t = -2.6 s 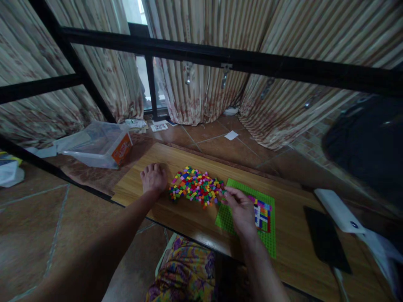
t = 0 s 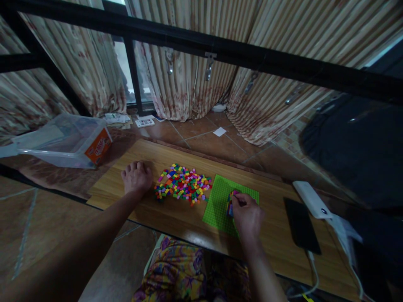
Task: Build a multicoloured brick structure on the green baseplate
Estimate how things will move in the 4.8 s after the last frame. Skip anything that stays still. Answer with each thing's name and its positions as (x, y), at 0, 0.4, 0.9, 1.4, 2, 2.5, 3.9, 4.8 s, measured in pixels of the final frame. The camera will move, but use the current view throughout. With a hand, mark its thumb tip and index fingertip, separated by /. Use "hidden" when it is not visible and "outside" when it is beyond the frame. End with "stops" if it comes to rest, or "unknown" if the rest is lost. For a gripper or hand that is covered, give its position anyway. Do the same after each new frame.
small light blue brick: (207, 199) (207, 199) (207, 199) (207, 199) (205, 200) (215, 205) (237, 198) (237, 198)
right hand: (235, 195)/(233, 197) (234, 196)/(232, 197) (233, 197)/(230, 198) (232, 215)/(228, 210) (209, 202)/(205, 199) (217, 207)/(215, 205) (242, 199)/(237, 196) (241, 198)/(237, 195)

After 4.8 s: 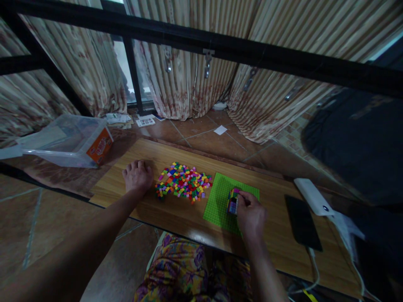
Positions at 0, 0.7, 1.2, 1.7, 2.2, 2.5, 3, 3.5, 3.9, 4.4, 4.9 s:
right hand: (241, 195)/(238, 193) (241, 194)/(241, 195) (233, 199)/(232, 197) (199, 201)/(194, 200) (194, 196)/(192, 198) (197, 196)/(192, 199) (197, 199)/(190, 194) (196, 198)/(190, 197) (197, 197)/(193, 195) (199, 198)/(196, 196) (198, 198)/(197, 196)

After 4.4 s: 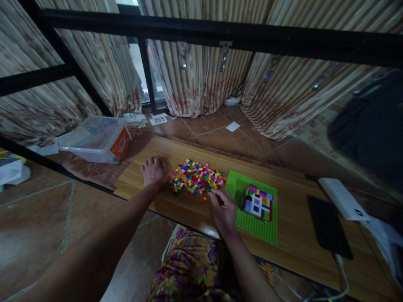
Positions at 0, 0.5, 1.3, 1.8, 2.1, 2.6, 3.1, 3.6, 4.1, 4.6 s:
small green brick: (210, 191) (210, 191) (209, 191) (210, 191) (219, 197) (255, 195) (254, 192) (255, 193) hidden hidden
right hand: (213, 194)/(210, 191) (211, 194)/(211, 192) (213, 194)/(209, 192) (213, 194)/(209, 191) (224, 202)/(218, 197) (257, 197)/(255, 195) (256, 196)/(254, 192) (256, 194)/(255, 192) (259, 194)/(263, 189) (220, 206)/(216, 202)

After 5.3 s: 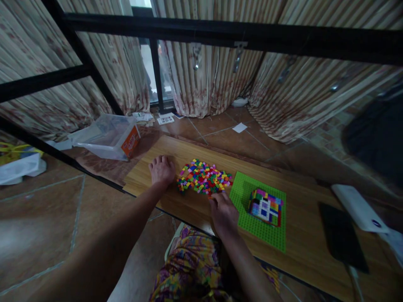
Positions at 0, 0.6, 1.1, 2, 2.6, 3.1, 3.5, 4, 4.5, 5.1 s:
small orange brick: (210, 197) (228, 196) (268, 199) (266, 196) hidden hidden hidden hidden hidden hidden
right hand: (212, 198)/(210, 199) (232, 200)/(226, 195) (270, 201)/(269, 199) (268, 198)/(267, 195) (267, 197)/(270, 195) (288, 201)/(286, 199) (275, 209)/(265, 196) (269, 209)/(260, 194) (273, 213)/(268, 200) (215, 203)/(211, 200)

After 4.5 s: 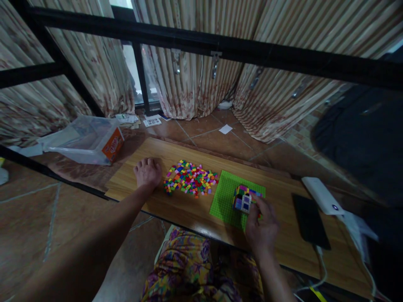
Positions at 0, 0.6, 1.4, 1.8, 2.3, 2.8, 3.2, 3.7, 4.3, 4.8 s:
small orange brick: (196, 196) (199, 197) (209, 205) (251, 198) (249, 191) stops
right hand: (252, 206)/(248, 195) (201, 201)/(198, 199) (210, 207)/(206, 207) (251, 202)/(248, 199) (251, 194)/(249, 193) (248, 194)/(250, 190) (247, 194)/(251, 186) (256, 195)/(258, 190) (214, 197)/(208, 191) (211, 192)/(208, 192)

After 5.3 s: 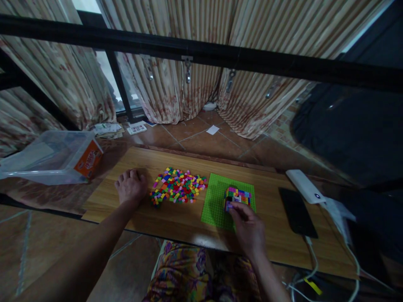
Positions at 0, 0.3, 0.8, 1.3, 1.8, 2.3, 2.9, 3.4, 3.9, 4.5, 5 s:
small pink-purple brick: (229, 205) (236, 197) (235, 195) (235, 196) hidden hidden hidden hidden hidden hidden hidden
small peach brick: hidden hidden hidden hidden hidden (191, 201) (192, 201) (233, 201) (239, 194) stops
right hand: (232, 208)/(230, 205) (240, 199)/(237, 198) (238, 197)/(235, 197) (237, 200)/(233, 197) (239, 205)/(235, 195) (217, 219)/(212, 215) (195, 201)/(193, 203) (235, 205)/(232, 202) (242, 196)/(238, 194) (243, 195)/(242, 192) (241, 194)/(242, 191)

